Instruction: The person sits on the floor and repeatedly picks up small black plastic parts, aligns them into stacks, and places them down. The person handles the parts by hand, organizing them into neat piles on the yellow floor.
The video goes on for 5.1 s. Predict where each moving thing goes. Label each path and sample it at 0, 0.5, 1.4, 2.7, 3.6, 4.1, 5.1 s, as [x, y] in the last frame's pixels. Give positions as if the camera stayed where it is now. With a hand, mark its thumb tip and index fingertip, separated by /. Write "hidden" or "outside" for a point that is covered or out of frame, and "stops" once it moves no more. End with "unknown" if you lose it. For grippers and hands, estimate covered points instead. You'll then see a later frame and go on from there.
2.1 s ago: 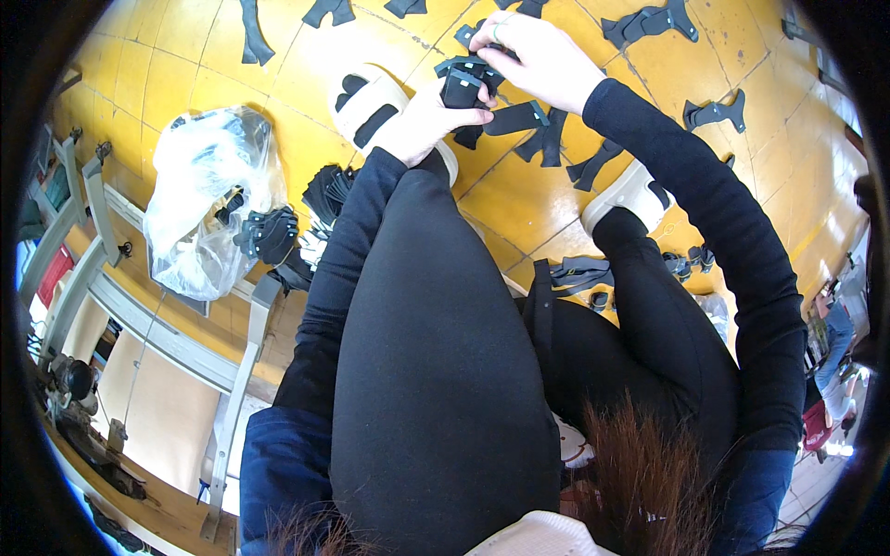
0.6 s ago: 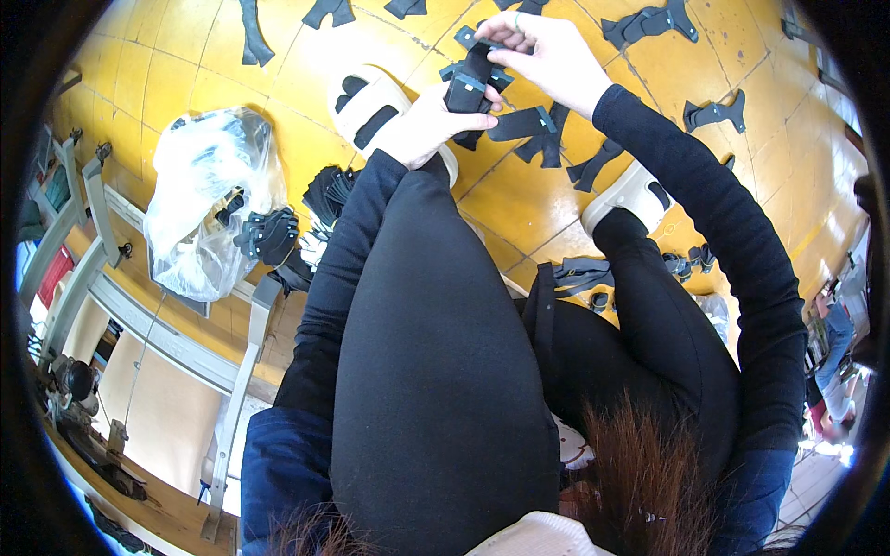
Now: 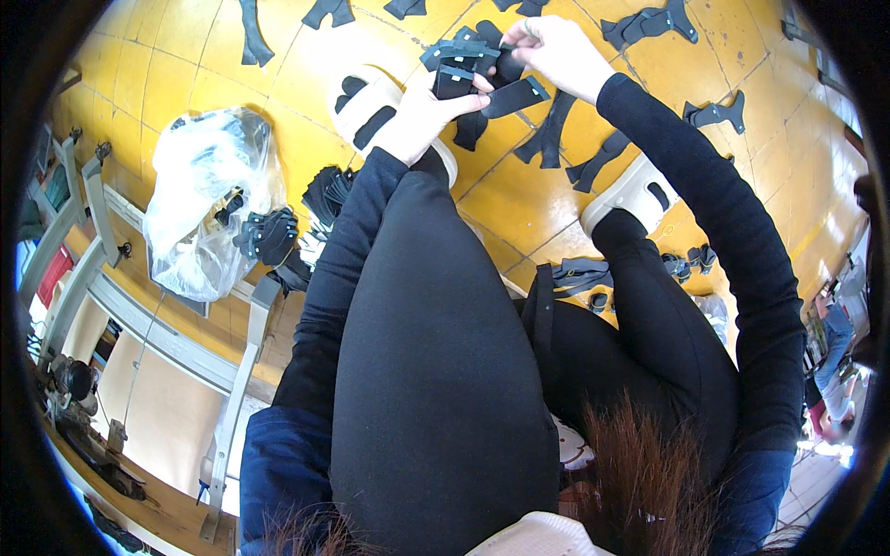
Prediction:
stack of small black tabs: [458, 69] [459, 73] [460, 71] [454, 73] [432, 83] [455, 68] [594, 131]
small black tab: hidden hidden [493, 47] [556, 36] [669, 191] [667, 143] [608, 139]
left hand: [486, 104]/[483, 90] [489, 106]/[486, 87] [487, 105]/[475, 84] [482, 102]/[471, 92] [445, 113]/[434, 90] [458, 115]/[455, 100] [596, 170]/[594, 156]
right hand: [516, 50]/[508, 41] [495, 52]/[489, 40] [514, 35]/[510, 23] [571, 22]/[566, 14] [682, 199]/[684, 191] [680, 152]/[681, 144] [620, 136]/[618, 124]

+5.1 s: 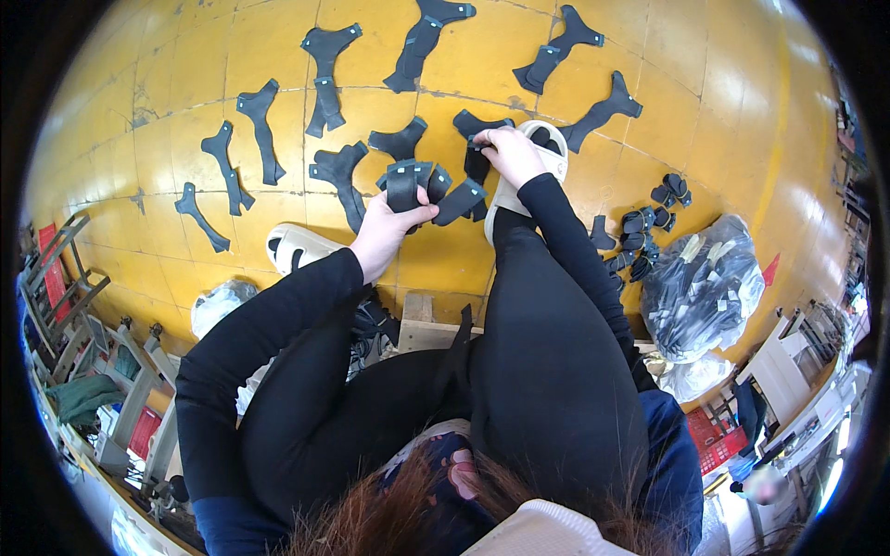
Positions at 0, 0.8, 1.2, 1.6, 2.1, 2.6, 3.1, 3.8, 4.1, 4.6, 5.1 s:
small black tab: hidden hidden hidden hidden hidden hidden [461, 162] [445, 177] [490, 117] [582, 130] [593, 121]
left hand: [435, 212]/[423, 203] [433, 190]/[433, 183] [439, 184]/[444, 173] [438, 193]/[434, 175] [437, 205]/[438, 191] [436, 188]/[435, 172] [441, 196]/[441, 181] [437, 199]/[437, 184] stops
right hand: [484, 149]/[478, 141] [473, 170]/[466, 162] [468, 163]/[462, 157] [453, 166]/[444, 149] [433, 186]/[430, 177] [469, 131]/[465, 119] [462, 151]/[454, 150] [442, 173]/[443, 156] [515, 122]/[523, 112] [596, 128]/[597, 114] [540, 111]/[538, 96]

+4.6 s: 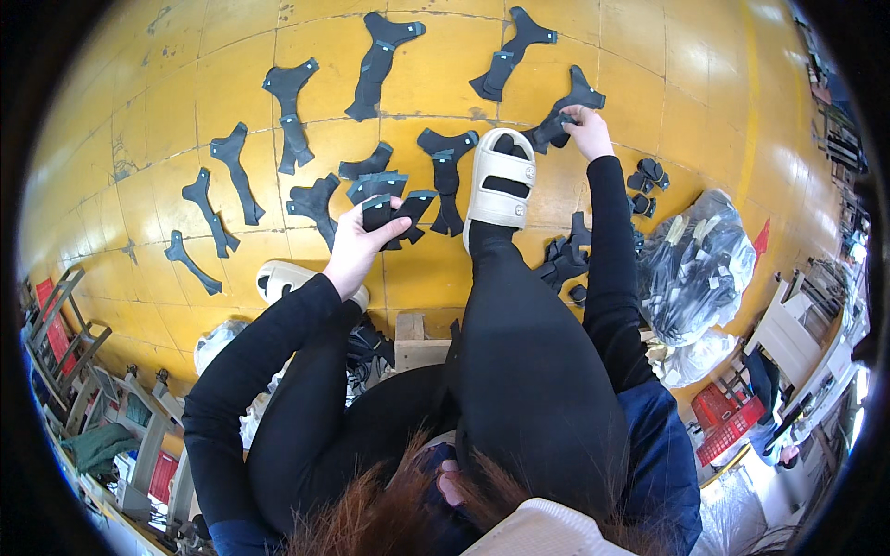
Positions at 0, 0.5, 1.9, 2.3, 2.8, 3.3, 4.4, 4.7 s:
stack of small black tabs: [381, 204] [382, 201] [398, 219] [415, 216] [402, 220] [372, 198] [346, 156] [347, 158]
small black tab: hidden hidden [420, 148] [416, 156] [323, 143] [375, 69] stops
left hand: [408, 224]/[403, 208] [409, 220]/[404, 204] [417, 233]/[415, 220] [422, 232]/[420, 209] [406, 238]/[417, 222] [385, 211]/[326, 168] [342, 158]/[354, 141] [342, 162]/[353, 143]
right hand: [565, 125]/[565, 112] [503, 119]/[500, 103] [443, 142]/[442, 126] [443, 144]/[436, 129] [334, 129]/[327, 122] [396, 120]/[394, 113] [401, 147]/[400, 149] [402, 147]/[400, 147]

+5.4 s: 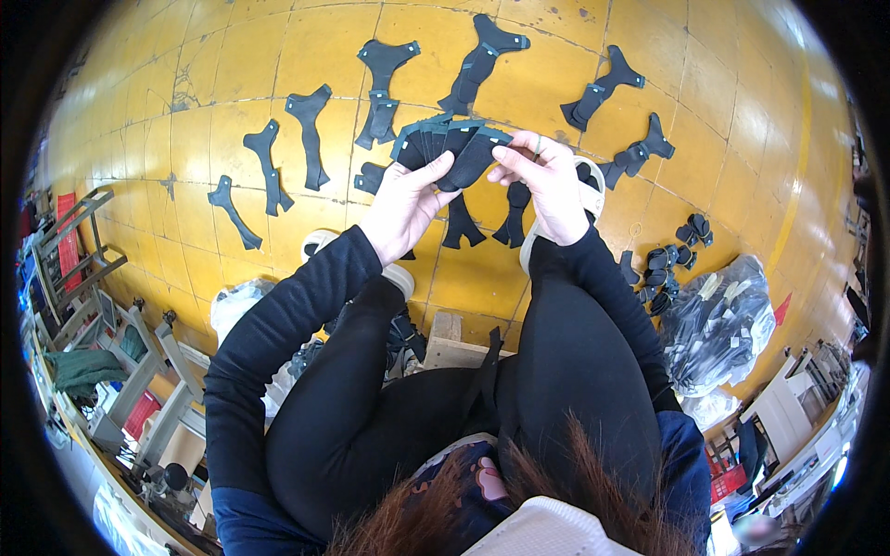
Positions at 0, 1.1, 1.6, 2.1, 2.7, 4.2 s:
stack of small black tabs: [448, 150] [459, 163] [460, 160] [460, 165] [466, 168] [476, 210]
left hand: [447, 155]/[454, 139] [454, 161]/[460, 149] [444, 151]/[461, 147] [442, 155]/[455, 147] [448, 161]/[464, 156] [472, 202]/[470, 215]
right hand: [502, 151]/[495, 147] [488, 162]/[492, 146] [507, 153]/[509, 143] [493, 161]/[491, 147] [491, 157]/[488, 145] [487, 217]/[472, 168]

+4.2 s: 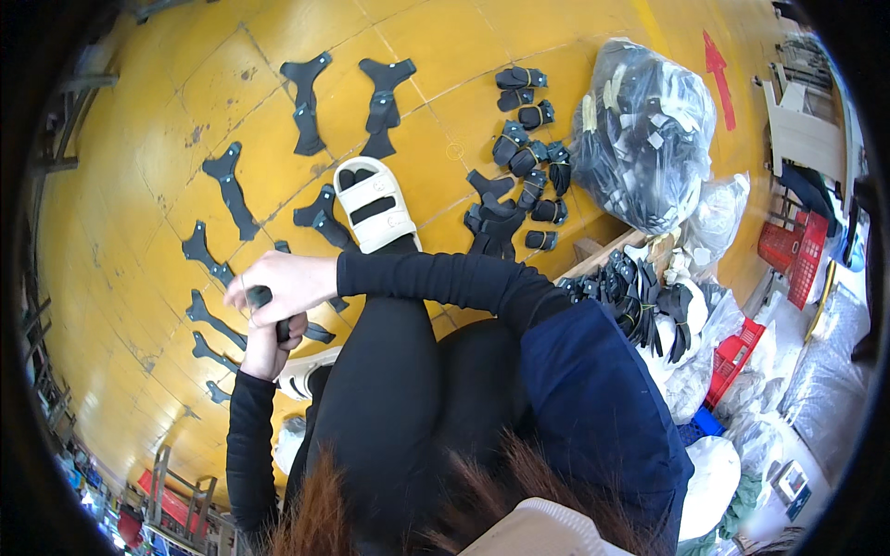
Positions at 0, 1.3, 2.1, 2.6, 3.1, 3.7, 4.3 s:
stack of small black tabs: [270, 309] [339, 259] [460, 144] stops
stack of small black tabs: [537, 114] [537, 114] [543, 111] [397, 181] [329, 209] [325, 214] [291, 230]
left hand: [278, 297]/[287, 302] [285, 295]/[294, 266] [232, 305]/[239, 285] [350, 217]/[358, 195] [342, 216]/[336, 194] [349, 220]/[345, 190] [281, 233]/[298, 199]
right hand: [258, 320]/[231, 303] [347, 255]/[336, 237] [531, 105]/[561, 104] [414, 182]/[402, 162] [356, 216]/[351, 211] [351, 212]/[326, 218] [346, 95]/[332, 58]

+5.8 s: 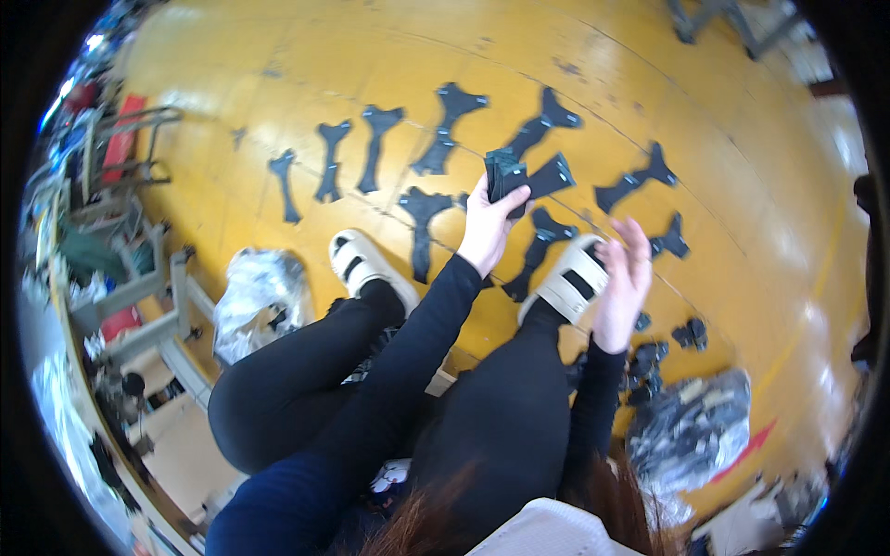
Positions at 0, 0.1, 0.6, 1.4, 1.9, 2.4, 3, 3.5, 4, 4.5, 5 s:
stack of small black tabs: [508, 182] [443, 156] [359, 182] [613, 227] [610, 218] [624, 229] [626, 238] [630, 244] [627, 249] [626, 249] [603, 230]
small black tab: [549, 177] [476, 143] [440, 152] stops
left hand: [526, 191]/[511, 167] [462, 159]/[446, 145] [366, 178]/[356, 178] [616, 233]/[626, 220] [601, 204]/[621, 200] [611, 207]/[631, 211] [613, 205]/[633, 212] [621, 226]/[630, 220] [607, 215]/[623, 216] [606, 215]/[619, 213] [603, 238]/[608, 225]
right hand: [613, 245]/[627, 220] [615, 248]/[620, 229] [619, 259]/[615, 249] [629, 242]/[633, 232] [638, 255]/[644, 239] [649, 259]/[659, 250] [648, 266]/[660, 255] [644, 260]/[649, 250] [638, 257]/[647, 240] [643, 255]/[644, 243] [619, 259]/[644, 227]

